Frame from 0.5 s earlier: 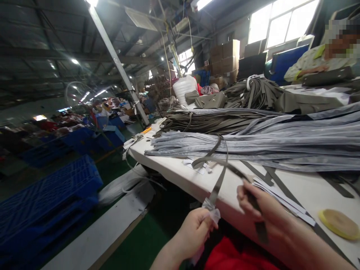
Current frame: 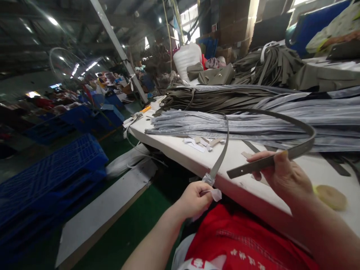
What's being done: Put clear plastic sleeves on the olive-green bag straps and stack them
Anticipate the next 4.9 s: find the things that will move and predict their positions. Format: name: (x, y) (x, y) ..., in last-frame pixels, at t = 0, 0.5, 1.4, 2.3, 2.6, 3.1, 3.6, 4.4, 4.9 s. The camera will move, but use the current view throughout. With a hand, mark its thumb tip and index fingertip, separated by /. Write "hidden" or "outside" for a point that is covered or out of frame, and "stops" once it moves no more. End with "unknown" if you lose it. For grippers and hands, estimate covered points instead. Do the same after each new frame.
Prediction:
olive-green bag straps: (262, 113) (252, 118) (250, 115) (249, 117) (250, 116) (253, 117) (255, 117) (237, 128) (228, 126)
clear plastic sleeve: (211, 188) (211, 189) (213, 194) (210, 179) (214, 180) (214, 178) (214, 181) (196, 178) (202, 168)
left hand: (220, 195)/(217, 202) (222, 194)/(220, 202) (223, 199)/(222, 204) (214, 182)/(217, 190) (218, 185)/(222, 194) (218, 182)/(218, 196) (220, 185)/(224, 194) (205, 162)/(207, 176) (205, 156)/(209, 169)
right hand: (274, 153)/(247, 162) (250, 176)/(236, 178) (233, 167)/(228, 180) (225, 180)/(217, 176) (237, 166)/(243, 180) (234, 170)/(237, 174) (233, 174)/(233, 181) (213, 144)/(201, 147) (209, 140)/(211, 155)

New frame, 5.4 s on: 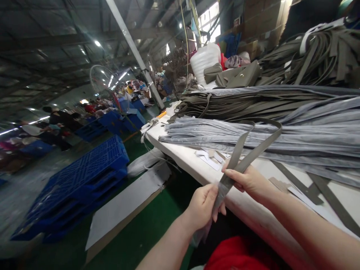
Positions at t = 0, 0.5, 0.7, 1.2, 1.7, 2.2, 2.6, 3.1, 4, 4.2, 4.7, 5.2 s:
olive-green bag straps: (253, 154) (255, 149) (260, 149) (295, 166) (256, 159) (246, 157) (264, 163) (254, 166) (256, 163) (248, 165) (258, 166) (270, 161)
clear plastic sleeve: (214, 206) (219, 198) (220, 192) (218, 203) (221, 194) (228, 191) (223, 198) (225, 192) (235, 185) (225, 182) (240, 179) (256, 173)
left hand: (217, 185)/(224, 192) (219, 187)/(224, 203) (218, 181)/(224, 200) (216, 194)/(215, 211) (217, 182)/(218, 199) (224, 180)/(227, 199) (220, 186)/(222, 206) (226, 179)/(225, 198) (234, 169)/(233, 187) (227, 171)/(223, 189) (241, 166)/(238, 186) (264, 156)/(261, 179)
right hand: (223, 169)/(222, 172) (232, 157)/(233, 169) (241, 150)/(235, 167) (331, 118)/(315, 142) (227, 166)/(217, 177) (232, 160)/(217, 171) (268, 137)/(260, 151) (255, 144)/(237, 159) (241, 158)/(217, 166) (252, 146)/(233, 154) (268, 138)/(241, 148) (269, 141)/(235, 153)

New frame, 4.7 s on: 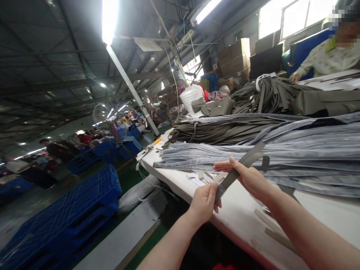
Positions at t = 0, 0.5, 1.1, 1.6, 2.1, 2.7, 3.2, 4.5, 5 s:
olive-green bag straps: (228, 181) (232, 176) (229, 166) (215, 157) (214, 166) (209, 168) (208, 162) (265, 153) (250, 152)
clear plastic sleeve: (218, 195) (225, 188) (206, 203) (209, 180) (210, 180) (208, 171) (207, 163) (265, 153) (250, 152)
left hand: (216, 183)/(219, 202) (227, 173)/(232, 193) (227, 149)/(234, 166) (203, 122)/(217, 136) (212, 112)/(223, 130) (202, 91)/(218, 111) (199, 61)/(212, 91) (134, 123)/(142, 125) unknown
right hand: (227, 159)/(214, 168) (227, 162)/(211, 172) (230, 129)/(219, 143) (205, 94)/(201, 118) (227, 39)/(227, 56) (207, 34)/(212, 60) (190, 26)/(204, 53) unknown

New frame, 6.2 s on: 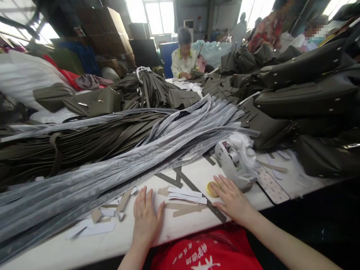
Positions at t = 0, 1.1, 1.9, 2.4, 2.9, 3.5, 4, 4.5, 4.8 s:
clear plastic sleeve: hidden (240, 141) (280, 129) (90, 238) hidden outside outside outside outside
left hand: (159, 203)/(151, 190) (157, 202)/(151, 193) (234, 199)/(227, 166) (111, 197)/(108, 217) unknown
right hand: (215, 201)/(211, 186) (236, 145)/(237, 148) (283, 166)/(277, 167) (205, 205)/(203, 183) outside outside outside (126, 239)/(127, 244) (128, 220)/(130, 215)

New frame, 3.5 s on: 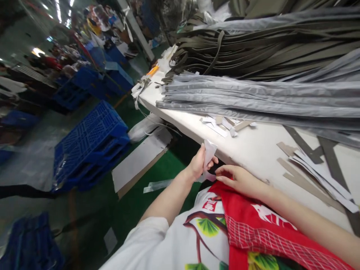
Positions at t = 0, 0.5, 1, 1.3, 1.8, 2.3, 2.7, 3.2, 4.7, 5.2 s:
clear plastic sleeve: (207, 161) (230, 158) (232, 164) (232, 166) (223, 161) (231, 173) (248, 158) (242, 156) (246, 153) (243, 155)
left hand: (204, 143)/(215, 160) (223, 155)/(220, 161) (213, 152)/(224, 171) (209, 167)/(208, 179) (190, 175)/(185, 182) (220, 161)/(222, 149) (260, 157)/(256, 149) (254, 150)/(254, 154) (260, 162)/(254, 152) (240, 156)/(234, 129)
right hand: (218, 177)/(215, 175) (231, 169)/(227, 163) (255, 149)/(248, 152) (273, 139)/(268, 137) (263, 132)/(254, 133) (233, 157)/(225, 161) (234, 163)/(229, 172) (254, 162)/(251, 146) (250, 162)/(248, 166) (252, 163)/(249, 165)

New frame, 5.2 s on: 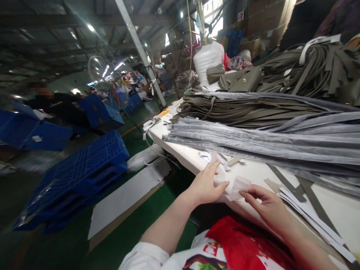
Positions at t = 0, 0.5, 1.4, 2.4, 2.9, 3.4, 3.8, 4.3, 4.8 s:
clear plastic sleeve: (232, 185) (237, 190) (235, 210) hidden hidden (232, 160) (237, 159) (205, 170) (198, 202)
olive-green bag straps: hidden hidden hidden hidden (256, 117) (260, 119) (256, 138) (320, 149) (297, 168)
right hand: (239, 193)/(239, 197) (239, 199)/(238, 197) (245, 192)/(247, 193) (260, 122)/(263, 122) (257, 121)/(260, 119) (263, 122)/(267, 120) (276, 149)/(275, 148) outside unknown

